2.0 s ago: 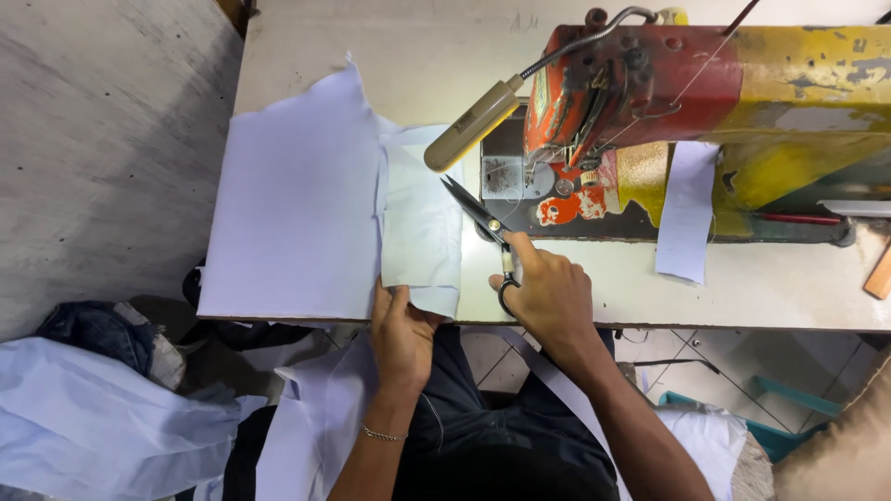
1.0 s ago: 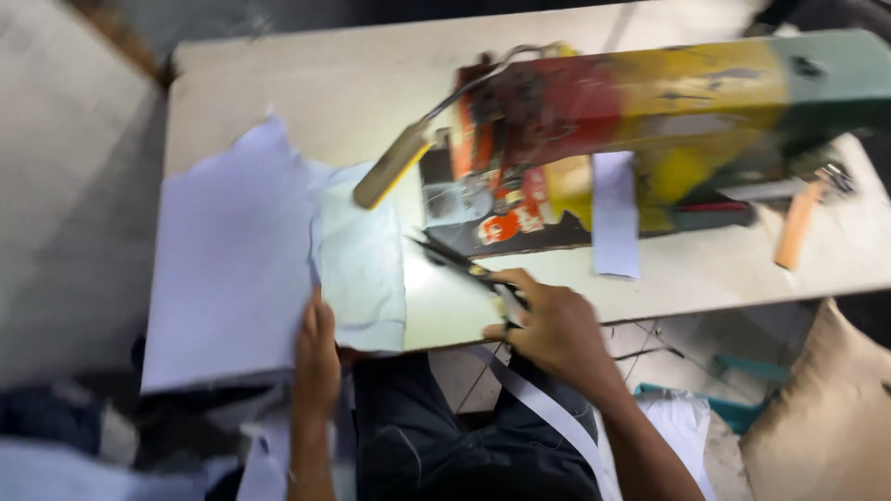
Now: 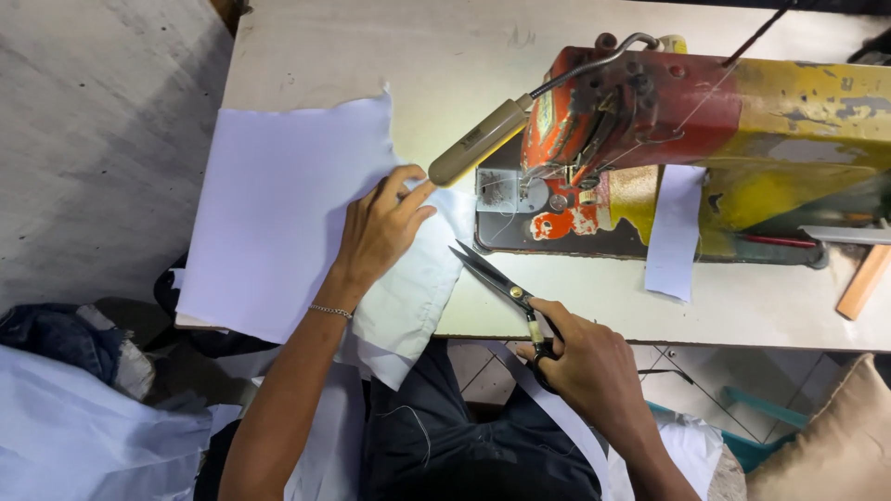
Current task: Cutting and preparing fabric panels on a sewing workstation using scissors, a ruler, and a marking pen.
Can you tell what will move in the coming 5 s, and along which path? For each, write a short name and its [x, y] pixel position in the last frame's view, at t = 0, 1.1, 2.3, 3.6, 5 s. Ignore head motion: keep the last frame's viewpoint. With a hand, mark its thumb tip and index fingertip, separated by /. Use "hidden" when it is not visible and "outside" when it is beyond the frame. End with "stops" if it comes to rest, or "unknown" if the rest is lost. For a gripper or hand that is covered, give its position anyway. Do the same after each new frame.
black tailor's scissors: [521, 299] [543, 268] [691, 252] stops
pale lavender fabric panel with pocket: [320, 230] [328, 227] [323, 241] [323, 241] [341, 246]
left hand: [431, 210]/[431, 198] [456, 190]/[445, 200] [340, 233]/[327, 202] [343, 235]/[329, 203] [464, 277]/[453, 206]
right hand: [525, 353]/[528, 304] [537, 321]/[554, 278] [541, 188]/[548, 189] [513, 247]/[513, 230] [483, 271]/[488, 253]

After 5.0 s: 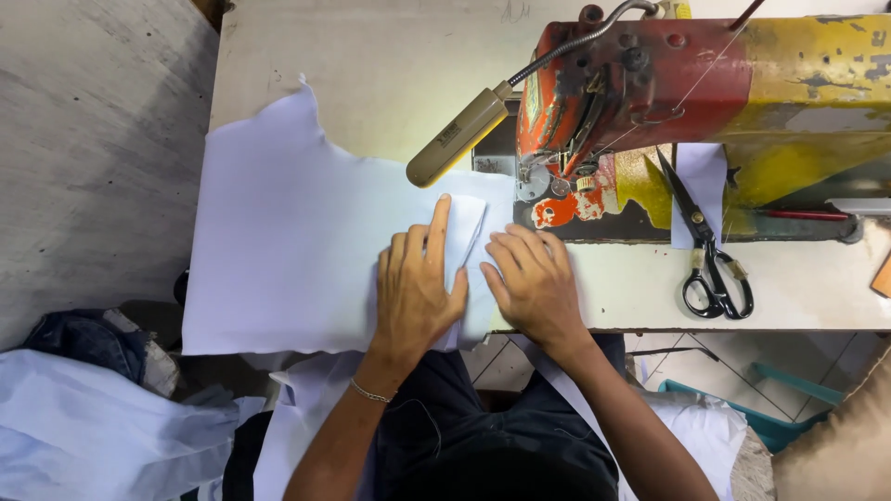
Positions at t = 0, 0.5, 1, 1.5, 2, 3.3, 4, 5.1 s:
pale lavender fabric panel with pocket: [334, 244] [341, 240] [339, 240] [342, 243] [361, 241] [381, 233] [380, 238] [376, 218]
left hand: [460, 270]/[443, 198] [437, 259]/[462, 247] [458, 278]/[468, 243] [485, 294]/[496, 255] [511, 262]/[513, 225] [507, 287]/[509, 218] [508, 294]/[513, 224] [525, 273]/[527, 204]
right hand: [480, 262]/[485, 244] [509, 267]/[490, 255] [524, 278]/[533, 271] [706, 322]/[702, 295] [561, 205]/[568, 195] [502, 237]/[507, 205] [492, 244]/[520, 198] [515, 225]/[549, 171]

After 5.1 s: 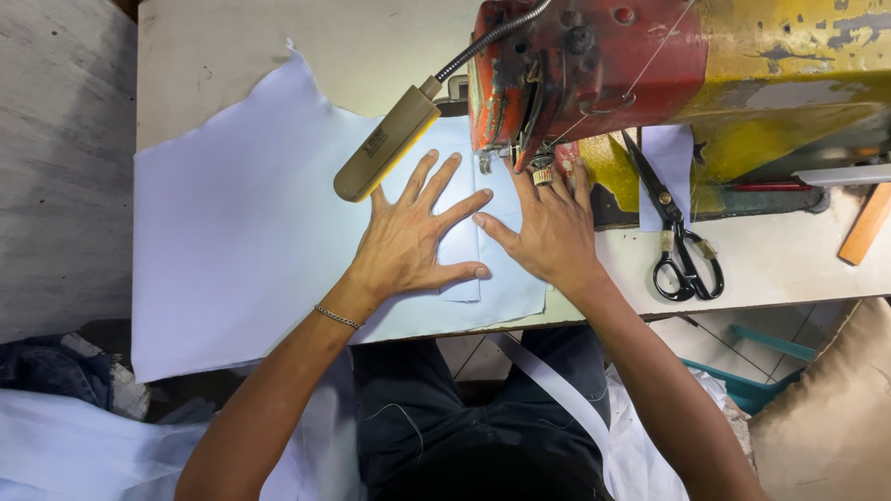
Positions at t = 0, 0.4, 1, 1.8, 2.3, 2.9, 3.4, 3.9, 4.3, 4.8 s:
pale lavender fabric panel with pocket: [327, 223] [322, 223] [322, 221] [326, 218] [328, 224] [331, 222] [328, 220] [325, 206] [322, 196] [323, 195]
left hand: [489, 271]/[488, 196] [489, 271]/[486, 198] [489, 270]/[488, 192] [491, 268]/[491, 193] [491, 271]/[492, 197] [489, 269]/[493, 197] [485, 271]/[490, 213] [483, 262]/[494, 210] [480, 246]/[492, 198] [482, 235]/[472, 204]
right hand: [477, 220]/[509, 158] [477, 218]/[508, 161] [796, 177]/[820, 167] [760, 195]/[820, 176] [757, 199]/[807, 181] [480, 237]/[491, 215] [485, 246]/[497, 210] [485, 241]/[502, 194] [489, 226]/[499, 181] [489, 247]/[493, 204]

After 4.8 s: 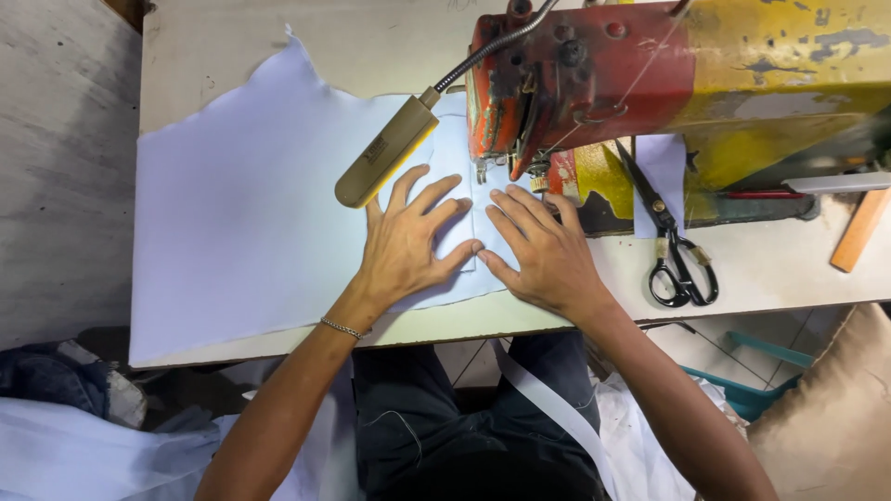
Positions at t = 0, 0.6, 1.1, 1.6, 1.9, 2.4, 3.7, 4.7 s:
pale lavender fabric panel with pocket: [320, 202] [320, 188] [321, 168] [319, 167] [319, 167] [320, 165] [324, 151] [321, 141]
left hand: [477, 242]/[467, 211] [474, 230]/[467, 196] [468, 218]/[469, 179] [463, 213]/[465, 197] [477, 226]/[465, 198] [475, 229]/[464, 198] [467, 202]/[457, 191] [471, 211]/[468, 192]
right hand: [484, 253]/[488, 211] [471, 261]/[478, 227] [475, 246]/[482, 217] [489, 241]/[489, 222] [492, 238]/[491, 223] [491, 236]/[494, 221] [496, 219]/[492, 206] [514, 213]/[519, 200]

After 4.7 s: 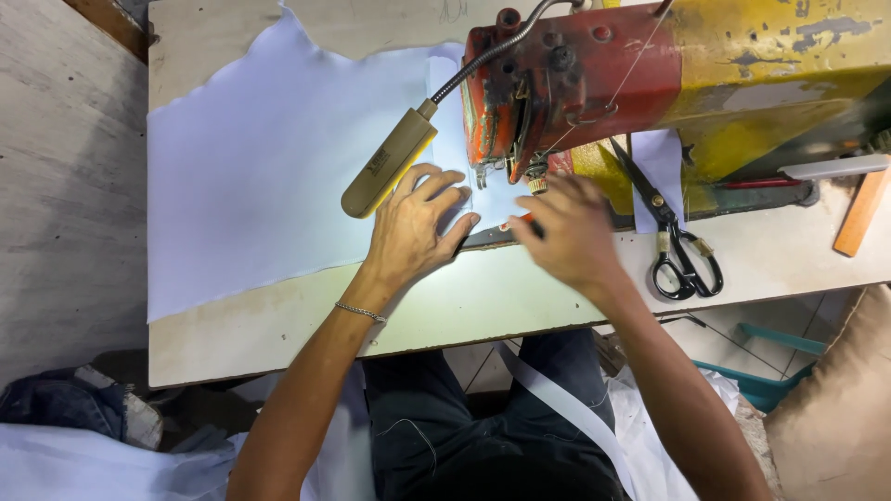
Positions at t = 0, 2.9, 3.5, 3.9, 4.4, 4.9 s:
black tailor's scissors: [665, 217] [665, 217] [653, 223] [641, 256] [494, 317] [487, 283]
pale lavender fabric panel with pocket: [324, 157] [298, 230] [295, 216] [300, 215] [302, 223] [294, 226]
left hand: [473, 217]/[469, 199] [486, 303]/[439, 236] [451, 235]/[444, 167] [459, 245]/[427, 220] [388, 249]/[405, 232] [430, 274]/[404, 237]
right hand: [516, 217]/[519, 204] outside [650, 274]/[668, 231] [626, 294]/[645, 253] [508, 375]/[508, 321] [492, 345]/[495, 292]

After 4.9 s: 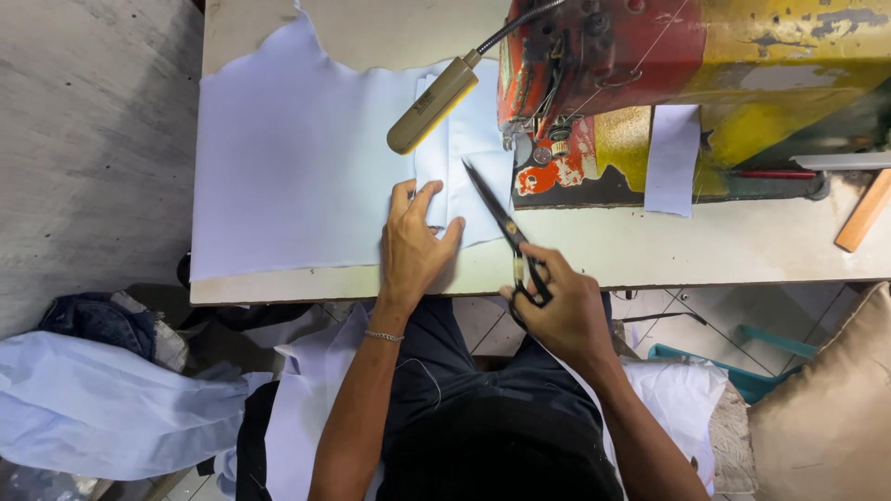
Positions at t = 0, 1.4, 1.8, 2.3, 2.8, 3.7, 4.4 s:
black tailor's scissors: [512, 234] [470, 279] [469, 273] [478, 277] [489, 218] [528, 222] [614, 208]
pale lavender fabric panel with pocket: [341, 167] [313, 193] [316, 198] [313, 194] [318, 217] [317, 211] [312, 235]
left hand: [459, 224]/[438, 188] [400, 214]/[408, 215] [399, 222]/[407, 221] [401, 229]/[403, 237] [403, 247]/[413, 241] [430, 263]/[378, 221] [396, 289]/[415, 277]
right hand: [509, 294]/[517, 247] [458, 334]/[476, 294] [466, 335]/[479, 289] [478, 336]/[489, 292] [491, 276]/[498, 231] [536, 288]/[538, 239] [450, 331]/[481, 230]

